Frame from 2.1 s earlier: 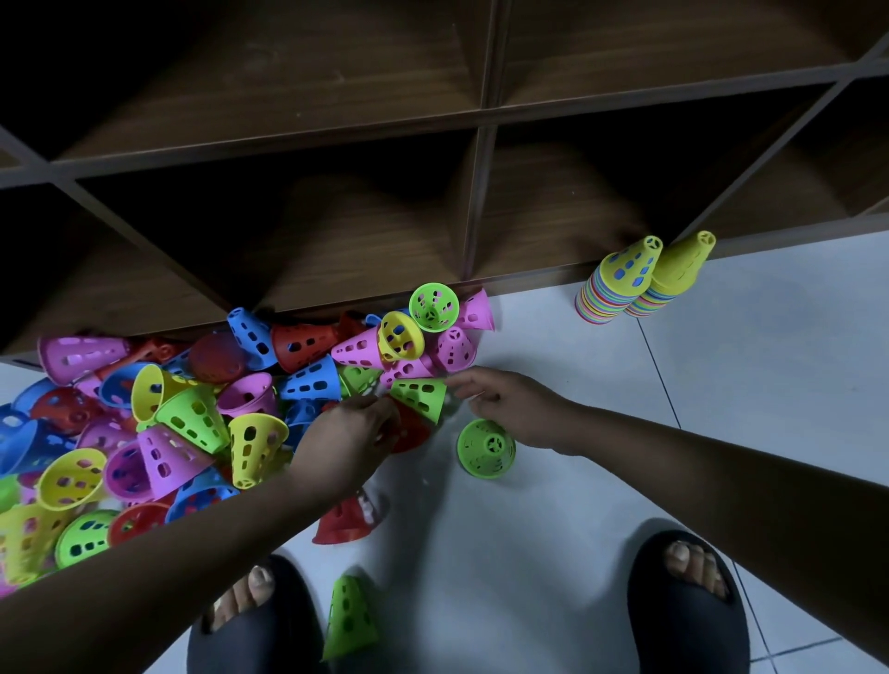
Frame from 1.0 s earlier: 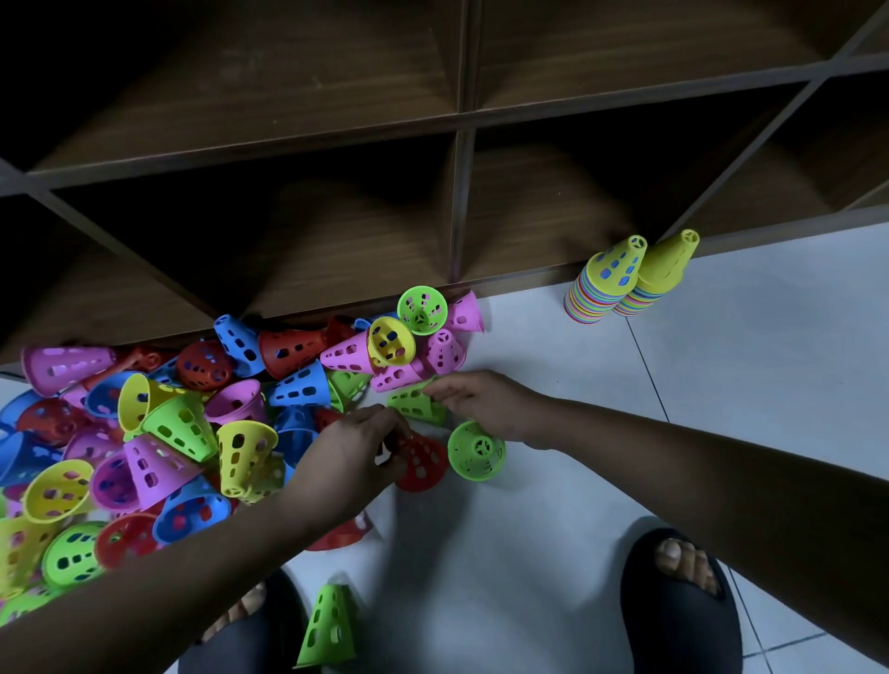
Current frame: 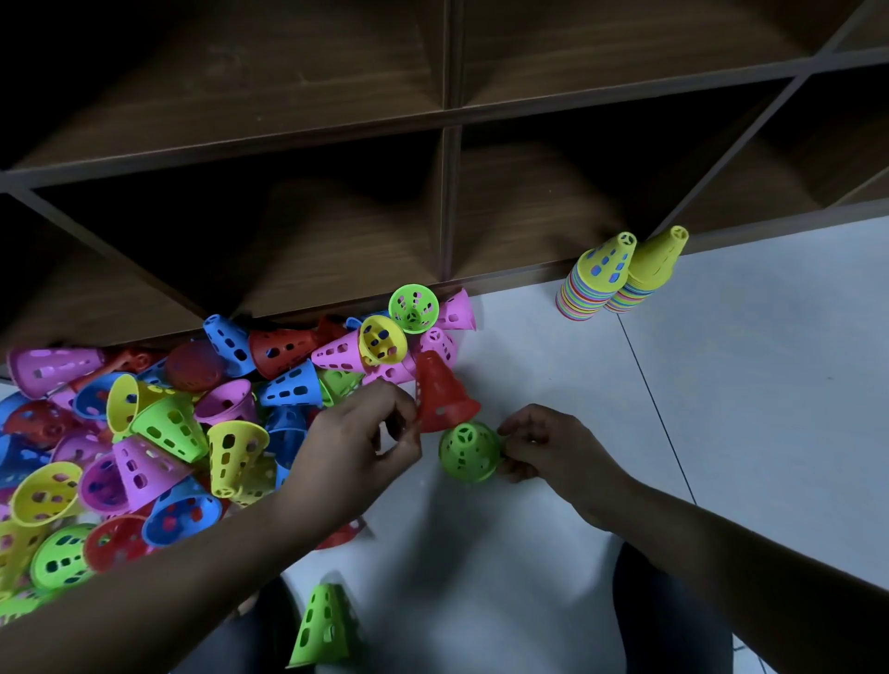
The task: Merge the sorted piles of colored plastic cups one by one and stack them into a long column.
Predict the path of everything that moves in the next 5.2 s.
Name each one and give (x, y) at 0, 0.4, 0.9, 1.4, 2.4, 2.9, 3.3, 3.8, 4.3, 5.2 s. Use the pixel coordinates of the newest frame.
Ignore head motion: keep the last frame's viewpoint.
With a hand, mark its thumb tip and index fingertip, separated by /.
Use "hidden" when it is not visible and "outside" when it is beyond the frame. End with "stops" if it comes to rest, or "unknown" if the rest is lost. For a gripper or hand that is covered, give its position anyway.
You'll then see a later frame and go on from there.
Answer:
red perforated cup: (442, 396) (458, 430) (465, 434) (456, 438) (456, 438) (456, 438) (456, 438) (456, 438) (456, 438) hidden
green perforated cup: (321, 628) (321, 628) (321, 628) (321, 628) (321, 628) (324, 640) (377, 581) (441, 549) (453, 495) (489, 395)
red perforated cup: (342, 534) (342, 534) (342, 534) (342, 534) (342, 534) (342, 534) (342, 534) (345, 513) (353, 521) (440, 424)
left hand: (407, 431)/(407, 430) (433, 460)/(434, 461) (442, 484)/(444, 470) (433, 499)/(436, 482) (342, 660)/(370, 584) (337, 663)/(374, 576) (408, 586)/(389, 539) (364, 497)/(355, 488) (369, 514)/(346, 471) (440, 403)/(429, 363)
right hand: (508, 449)/(505, 439) (501, 457)/(502, 459) (505, 470)/(498, 467) (505, 459)/(496, 475) (469, 503)/(464, 451) (457, 566)/(444, 536) (440, 598)/(413, 562) (466, 524)/(455, 526) (489, 495)/(490, 482) (517, 402)/(518, 395)

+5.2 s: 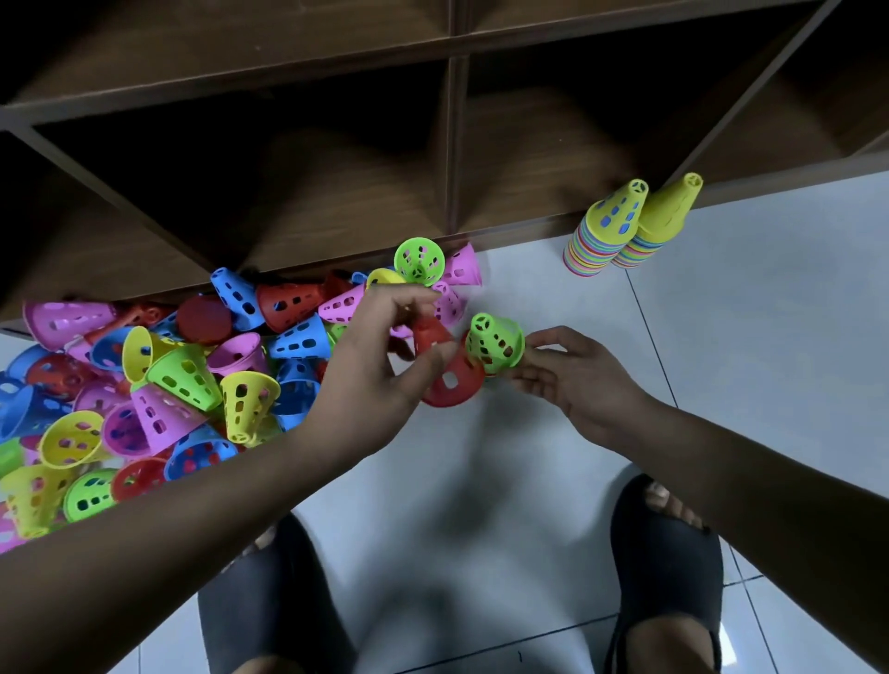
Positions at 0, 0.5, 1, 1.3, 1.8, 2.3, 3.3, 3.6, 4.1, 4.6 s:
stack of colored cups: (468, 373) (468, 373) (468, 373) (508, 301) (511, 278) stops
red perforated cup: (446, 367) (491, 340) (494, 327) (515, 284) (513, 273) (513, 273) hidden hidden hidden hidden
yellow perforated cup: (385, 279) (385, 279) (389, 294) (392, 290) (462, 301) (534, 251) (511, 273) stops
nested pink and green cups: (420, 261) (420, 261) (420, 261) (420, 261) (420, 261) (420, 261) (409, 257) (419, 278) (436, 242) (505, 250)
pink perforated cup: (447, 302) (447, 302) (447, 302) (447, 302) (447, 302) (447, 302) (438, 306) (453, 349) (484, 312) (575, 218)
left hand: (446, 348)/(435, 309) (498, 342)/(494, 296) (382, 326)/(381, 279) (390, 316)/(389, 302) (427, 297)/(426, 304) (427, 309)/(429, 295) (398, 288)/(417, 269) (399, 266)/(402, 257) (393, 232)/(394, 225) (473, 240)/(472, 234)
right hand: (522, 352)/(523, 345) (507, 413)/(490, 397) (489, 404)/(476, 357) (506, 373)/(505, 322) (475, 342)/(488, 294) (530, 266)/(555, 245) (462, 327)/(433, 301) (491, 356)/(455, 337) (504, 317)/(502, 293) (617, 223)/(622, 197)

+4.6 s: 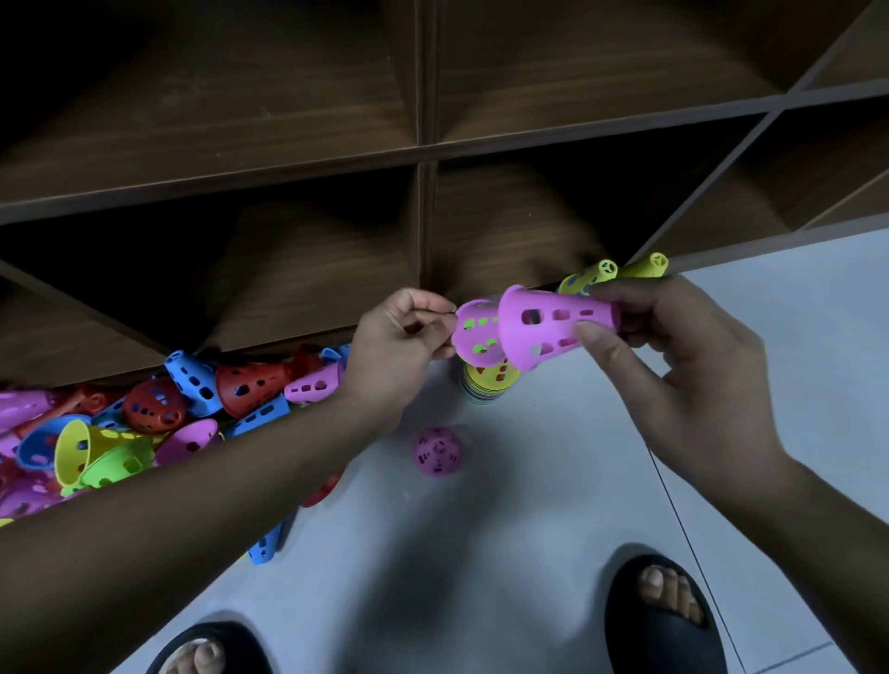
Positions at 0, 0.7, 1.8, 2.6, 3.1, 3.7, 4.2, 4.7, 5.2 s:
pink perforated cup: (551, 325) (485, 355) (504, 330) (504, 330) hidden hidden hidden hidden hidden
pink perforated cup: (438, 450) (438, 450) (438, 450) (438, 450) (438, 450) (438, 450) (438, 450) (462, 465) (504, 388)
pink perforated cup: (434, 341) (434, 341) (434, 341) (453, 357) (530, 341) hidden hidden hidden hidden
pink perforated cup: (375, 404) (375, 404) (380, 413) (400, 336) (496, 301) (521, 330) stops
pink perforated cup: (315, 385) (315, 385) (315, 385) (315, 385) (315, 385) (315, 385) (334, 379) (330, 398) (406, 380)
left hand: (447, 325)/(447, 318) (395, 400)/(403, 396) (373, 403)/(387, 395) (357, 331)/(370, 339) (451, 305)/(464, 305) (466, 341)/(470, 344) (349, 394)/(353, 370) (334, 391)/(333, 382) (395, 367)/(392, 369)
right hand: (594, 331)/(597, 303) (505, 356)/(503, 338) (444, 396)/(440, 357) (490, 358)/(486, 356) (566, 344)/(563, 339) (547, 381)/(543, 376) (465, 483)/(430, 453) (503, 481)/(464, 465) (531, 412)/(526, 382)

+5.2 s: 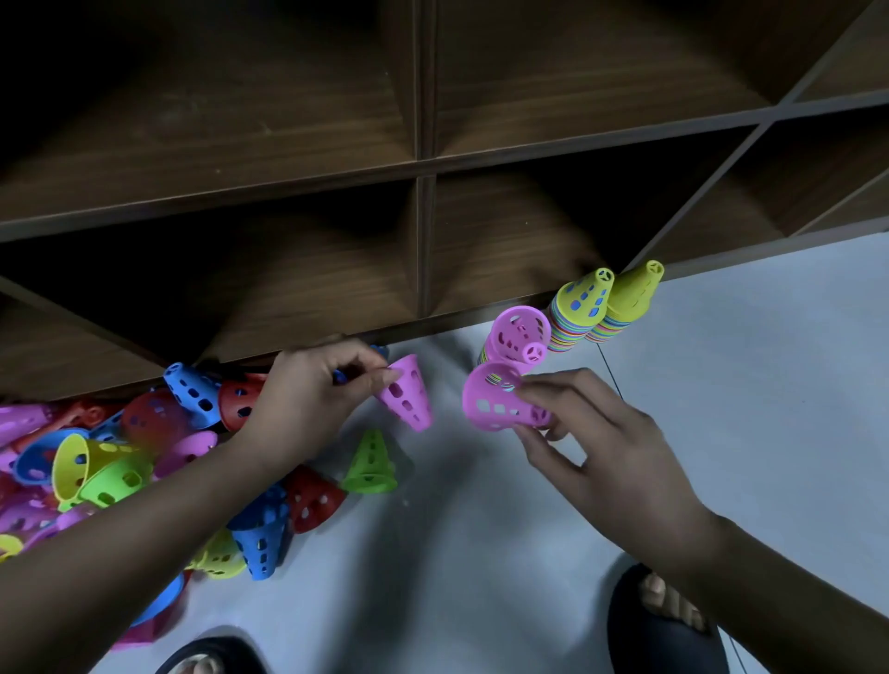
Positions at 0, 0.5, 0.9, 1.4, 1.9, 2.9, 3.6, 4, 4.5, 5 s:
pink perforated cup: (503, 397) (527, 343) (519, 357) hidden hidden hidden hidden hidden hidden hidden
pink perforated cup: (406, 391) (459, 323) (525, 311) (516, 348) (516, 348) (516, 348) (516, 348) hidden hidden hidden
green perforated cup: (369, 464) (369, 464) (369, 464) (369, 464) (369, 464) (433, 462) (520, 330) (522, 346) (516, 360) (516, 360)
blue perforated cup: (354, 369) (354, 369) (354, 369) (354, 369) (354, 369) (374, 386) (438, 314) (516, 298) (540, 335) (540, 334)
left hand: (394, 377)/(391, 379) (413, 323)/(418, 329) (479, 312)/(484, 319) (452, 375)/(455, 371) (341, 423)/(347, 412) (355, 386)/(357, 374) (390, 318)/(391, 311) (468, 301)/(468, 291) (493, 342)/(483, 321) (481, 375)/(520, 315)
right hand: (530, 422)/(524, 392) (552, 366)/(548, 337) (550, 374)/(556, 329) (520, 421)/(506, 387) (462, 477)/(438, 437) (448, 451)/(441, 442) (552, 339)/(553, 324) (544, 362)/(552, 347) (510, 416)/(499, 397) (506, 406)/(498, 395)

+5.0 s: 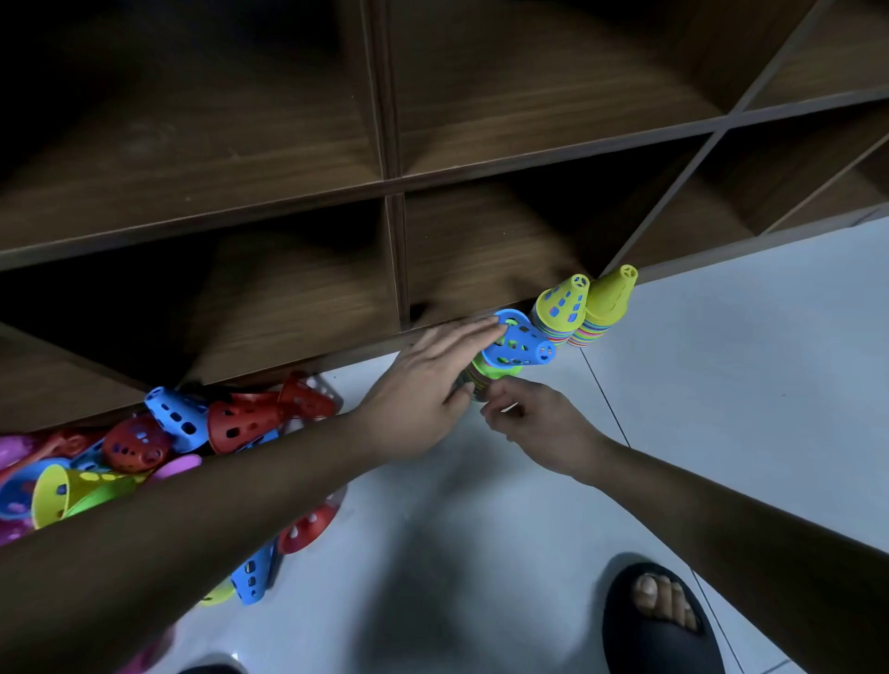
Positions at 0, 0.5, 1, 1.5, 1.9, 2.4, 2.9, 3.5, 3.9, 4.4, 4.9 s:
stack of colored cups: (489, 370) (488, 369) (506, 333) stops
blue perforated cup: (518, 342) (498, 350) (519, 305) stops
red perforated cup: (242, 424) (242, 424) (242, 424) (242, 424) (242, 424) (242, 424) (230, 420) (276, 420) (314, 457) (310, 468) (310, 468)
red perforated cup: (307, 399) (307, 399) (307, 399) (307, 399) (307, 399) (307, 399) (307, 412) (357, 432) (357, 471) hidden hidden
left hand: (462, 385)/(498, 324) (438, 398)/(451, 369) (391, 441)/(405, 429) (307, 480)/(320, 462) (231, 508)/(236, 485) (168, 476)/(167, 438) (206, 433)/(193, 400) (223, 432)/(217, 427) (268, 463)/(264, 458) (265, 495)/(261, 481) (184, 573)/(173, 548)
right hand: (489, 414)/(481, 404) (487, 436)/(472, 382) (496, 401)/(495, 344) (443, 442)/(433, 412) (401, 465)/(388, 435) (313, 445)/(286, 419) (327, 416)/(285, 399) (376, 443)/(370, 444) (372, 468)/(370, 466) (373, 492)/(366, 486) (313, 541)/(314, 539)

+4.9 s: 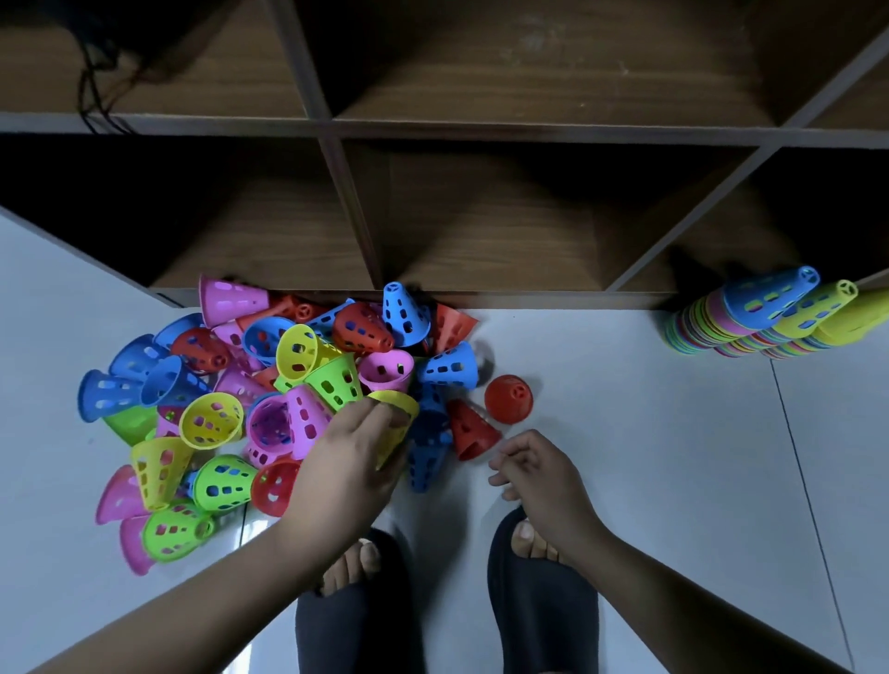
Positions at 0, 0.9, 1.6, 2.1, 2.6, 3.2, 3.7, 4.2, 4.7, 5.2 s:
red perforated cup: (471, 431) (478, 417) (524, 374) (522, 380) hidden hidden hidden hidden hidden hidden
yellow perforated cup: (392, 421) (401, 412) (469, 427) (491, 389) (503, 383) (503, 383) (503, 383) (503, 383) hidden hidden
blue perforated cup: (426, 461) (426, 461) (426, 461) (426, 461) (459, 472) (459, 468) (492, 426) (522, 381) (511, 382) hidden
pink perforated cup: (386, 371) (386, 371) (386, 371) (386, 371) (386, 371) (425, 386) (425, 394) (432, 369) (456, 378) (509, 384)
left hand: (405, 449)/(402, 426) (402, 441)/(393, 393) (471, 448)/(463, 403) (493, 413)/(484, 370) (498, 409)/(498, 364) (419, 408)/(417, 393) (407, 390)/(411, 374) (405, 368)/(406, 373) (417, 374)/(426, 384) (472, 373)/(474, 384)
right hand: (499, 459)/(500, 458) (506, 424)/(505, 428) (556, 385)/(551, 382) (533, 415)/(535, 408) (497, 470)/(499, 475) (480, 478)/(485, 473) (533, 420)/(528, 425) (558, 388)/(549, 388) (521, 411)/(521, 404) (492, 409)/(514, 367)

